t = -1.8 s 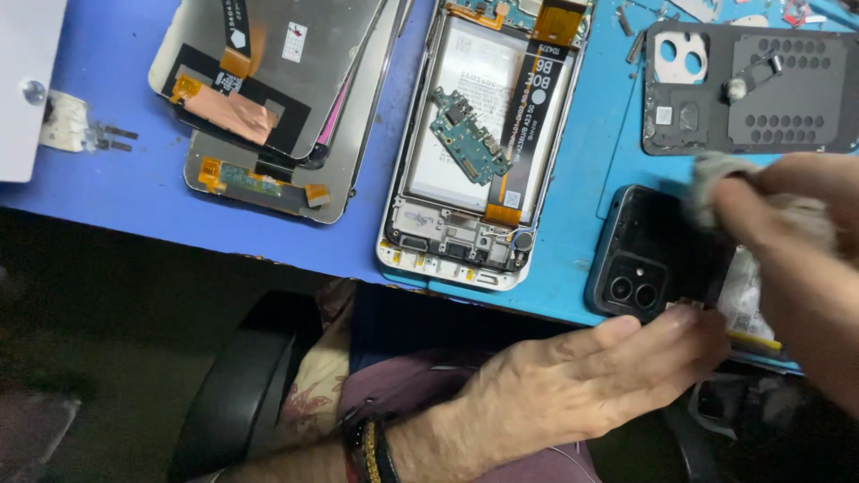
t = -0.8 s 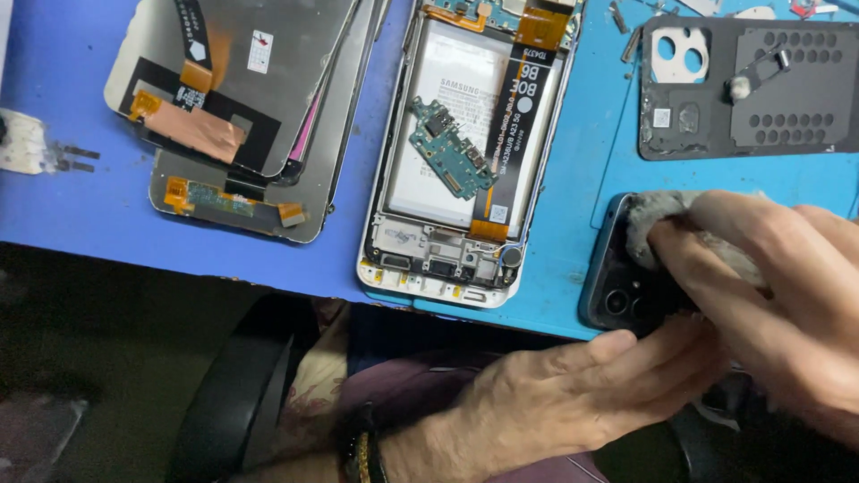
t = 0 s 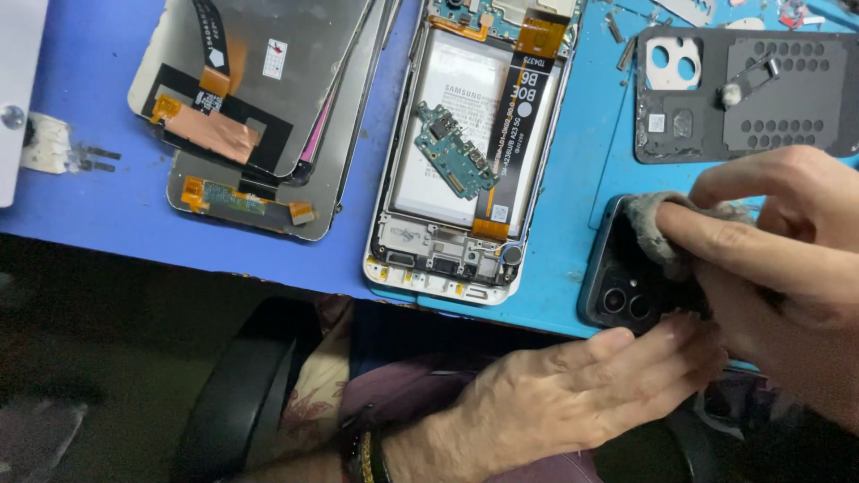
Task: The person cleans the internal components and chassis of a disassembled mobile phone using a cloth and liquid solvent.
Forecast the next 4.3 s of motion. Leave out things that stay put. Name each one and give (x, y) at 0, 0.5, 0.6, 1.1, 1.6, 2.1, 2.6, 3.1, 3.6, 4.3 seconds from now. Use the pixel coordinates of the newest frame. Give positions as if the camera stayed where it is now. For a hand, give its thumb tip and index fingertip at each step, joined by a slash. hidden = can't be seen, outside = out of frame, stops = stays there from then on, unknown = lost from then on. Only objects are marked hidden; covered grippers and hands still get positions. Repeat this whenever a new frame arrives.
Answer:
grey cleaning cloth: (667, 231) (668, 226) (677, 229) (754, 254) (718, 220) (710, 218) (732, 229) (666, 223) (713, 234) (635, 221)
left hand: (646, 384)/(696, 348) (641, 380)/(706, 348) (642, 381)/(708, 350) (641, 378)/(704, 347) (641, 378)/(707, 351) (648, 387)/(711, 354) (650, 383)/(714, 353) (652, 386)/(704, 353) (652, 392)/(707, 359) (656, 399)/(712, 361)
right hand: (689, 246)/(659, 213) (712, 230)/(665, 215) (724, 229)/(679, 215) (756, 253)/(730, 201) (697, 228)/(683, 177) (716, 229)/(702, 192) (752, 251)/(739, 210) (732, 251)/(709, 208) (713, 253)/(702, 216) (689, 250)/(675, 206)

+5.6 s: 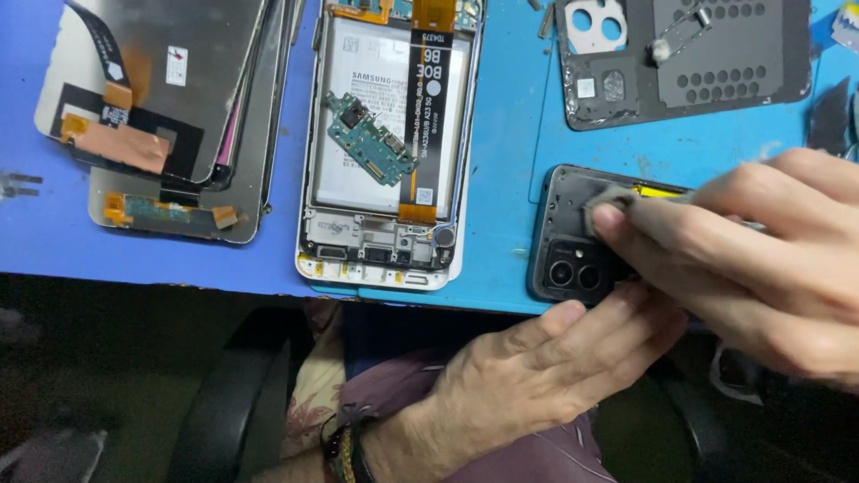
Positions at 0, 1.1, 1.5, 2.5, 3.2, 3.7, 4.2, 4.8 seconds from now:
grey cleaning cloth: (611, 209) (769, 379) (774, 456) outside (613, 258) (587, 214) (600, 220) (573, 224)
left hand: (609, 361)/(663, 318) (682, 437)/(723, 379) outside/(770, 460) outside/(770, 457) (603, 362)/(630, 329) (598, 360)/(634, 315) stops
right hand: (688, 292)/(607, 214) (839, 292)/(828, 265) (807, 420)/(811, 378) outside/(849, 469) (669, 312)/(625, 250) (656, 321)/(599, 225) (661, 312)/(602, 224) (666, 320)/(596, 225)

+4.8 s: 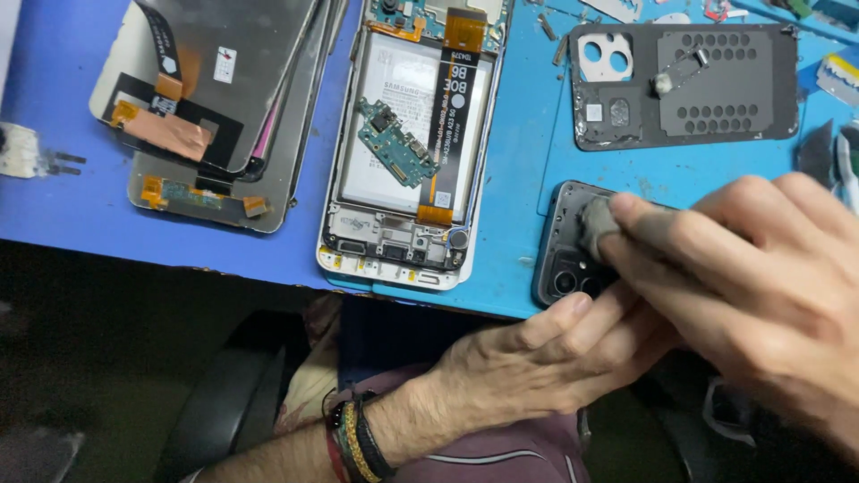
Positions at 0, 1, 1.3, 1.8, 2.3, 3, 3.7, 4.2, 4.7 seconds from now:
grey cleaning cloth: (600, 224) (629, 213) (710, 239) (666, 227) (802, 255) (707, 219) (724, 227) (763, 229) (656, 219)
left hand: (618, 359)/(649, 314) (623, 355)/(665, 314) (631, 354)/(680, 321) (635, 350)/(683, 320) (629, 350)/(682, 323) (635, 343)/(681, 318) (637, 346)/(680, 317) (636, 340)/(676, 315) (625, 347)/(672, 322)
right hand: (688, 319)/(623, 224) (683, 296)/(626, 210) (758, 304)/(703, 232) (742, 289)/(693, 227) (795, 276)/(791, 242) (714, 230)/(714, 202) (749, 255)/(731, 216) (753, 240)/(747, 211) (726, 258)/(705, 201)

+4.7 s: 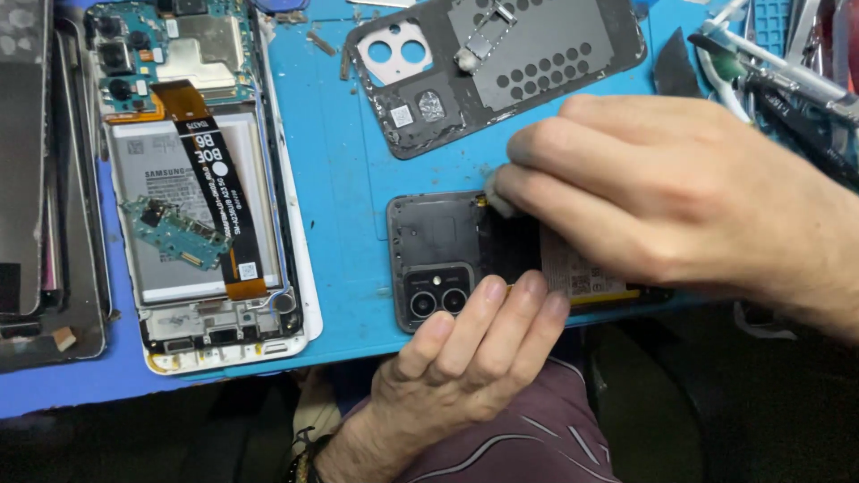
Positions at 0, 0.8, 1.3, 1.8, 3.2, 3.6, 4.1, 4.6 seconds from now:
grey cleaning cloth: (499, 195) (627, 180) (679, 172) (707, 238) (760, 304) (664, 268) (670, 263) (707, 451)
left hand: (524, 332)/(548, 301) (527, 333)/(552, 308) (522, 331)/(546, 305) (520, 333)/(549, 300) (521, 340)/(552, 312) (518, 337)/(544, 315) (521, 343)/(552, 319) outside/(693, 432)
right hand: (586, 215)/(535, 163) (637, 204)/(619, 172) (657, 185)/(662, 157) (669, 210)/(705, 208) (704, 291)/(713, 271) (699, 296)/(648, 260) (723, 300)/(670, 260) (720, 467)/(709, 444)

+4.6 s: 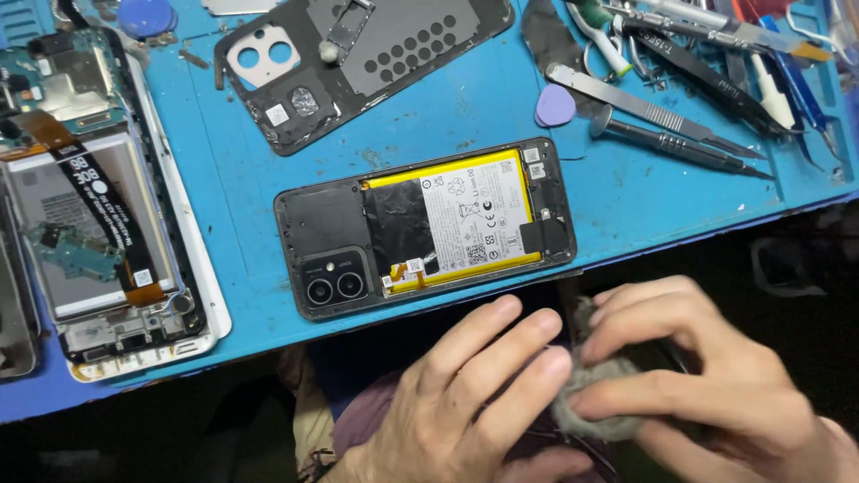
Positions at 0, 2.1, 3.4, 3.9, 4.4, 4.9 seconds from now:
grey cleaning cloth: (600, 382) (452, 418) (446, 433) (433, 446) outside (458, 422)
left hand: (583, 424)/(568, 360) (442, 405)/(448, 402) (439, 400)/(456, 383) (415, 440)/(444, 414) outside/(411, 479) (431, 462)/(399, 442)
right hand: (620, 399)/(593, 373) outside/(717, 349) unknown

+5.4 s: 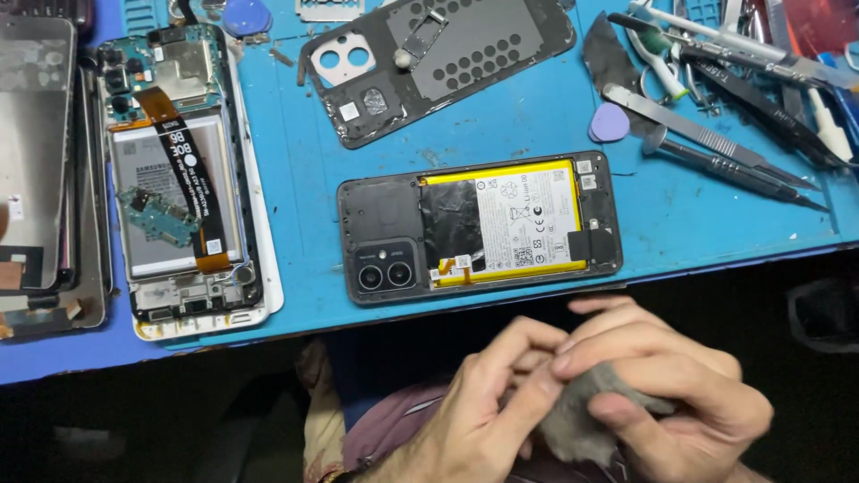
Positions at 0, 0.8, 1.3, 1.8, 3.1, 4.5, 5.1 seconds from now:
grey cleaning cloth: (591, 416) (689, 261) (604, 235) (622, 255) (851, 79) hidden hidden
left hand: (556, 375)/(576, 362) (568, 332)/(589, 305) (555, 299)/(559, 256) (560, 301)/(564, 255) (567, 356)/(619, 324) (552, 370)/(600, 329) (555, 372)/(601, 332)
right hand: (594, 417)/(592, 389) (682, 276)/(670, 244) (658, 288)/(605, 245) (671, 289)/(620, 263) (797, 126)/(856, 53) (701, 31)/outside outside

